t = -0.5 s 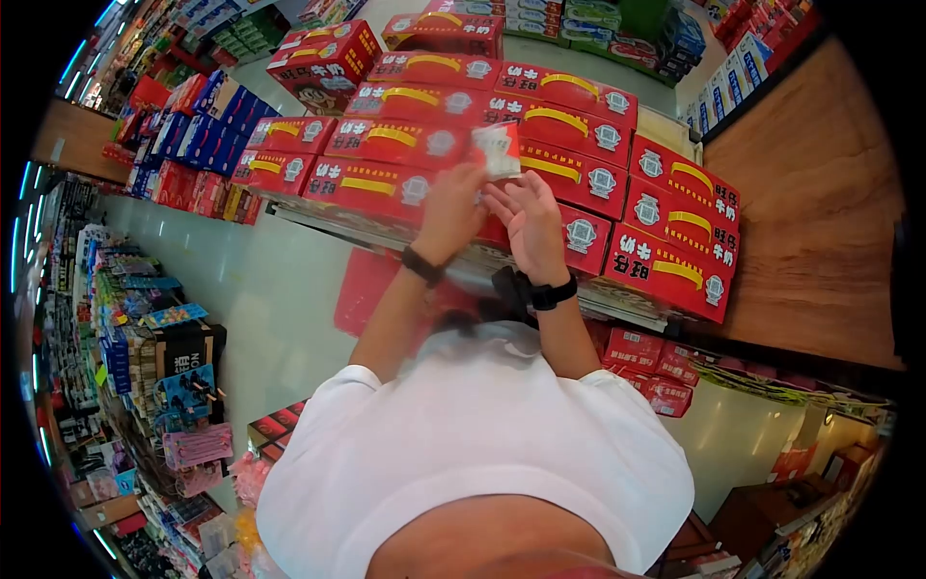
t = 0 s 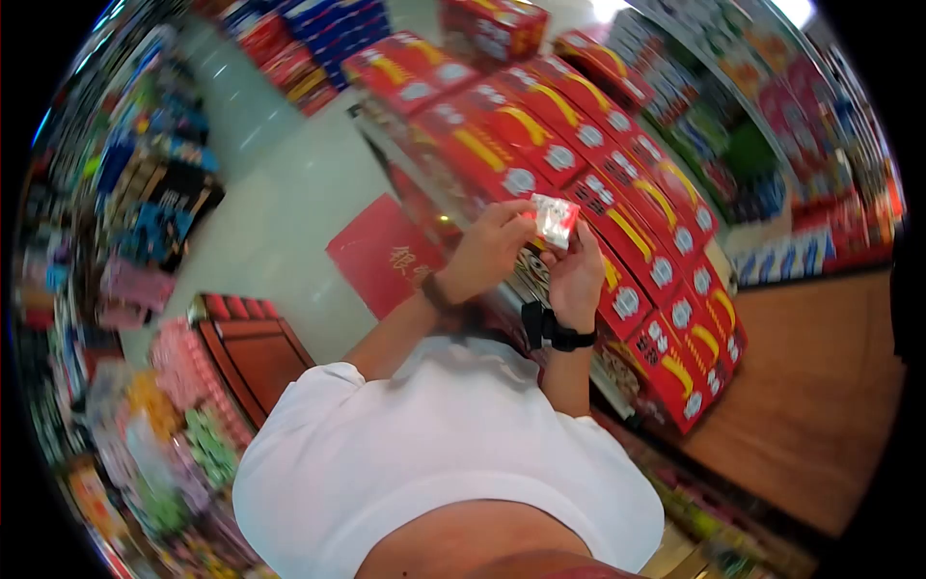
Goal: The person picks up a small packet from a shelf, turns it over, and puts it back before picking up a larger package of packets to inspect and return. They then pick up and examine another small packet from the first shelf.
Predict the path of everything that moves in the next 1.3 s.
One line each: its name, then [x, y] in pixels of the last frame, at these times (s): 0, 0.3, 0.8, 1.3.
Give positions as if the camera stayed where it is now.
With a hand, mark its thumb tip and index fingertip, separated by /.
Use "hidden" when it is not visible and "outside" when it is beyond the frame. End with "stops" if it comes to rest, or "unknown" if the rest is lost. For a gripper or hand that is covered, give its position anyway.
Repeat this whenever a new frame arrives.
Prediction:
small red and white snack packet: [554, 220] [390, 283] [311, 498] [355, 575]
left hand: [522, 236]/[532, 228] [370, 321]/[367, 313] [311, 516]/[304, 508] outside
right hand: [582, 226]/[568, 215] [421, 258]/[412, 249] [315, 490]/[302, 475] [352, 573]/[342, 567]

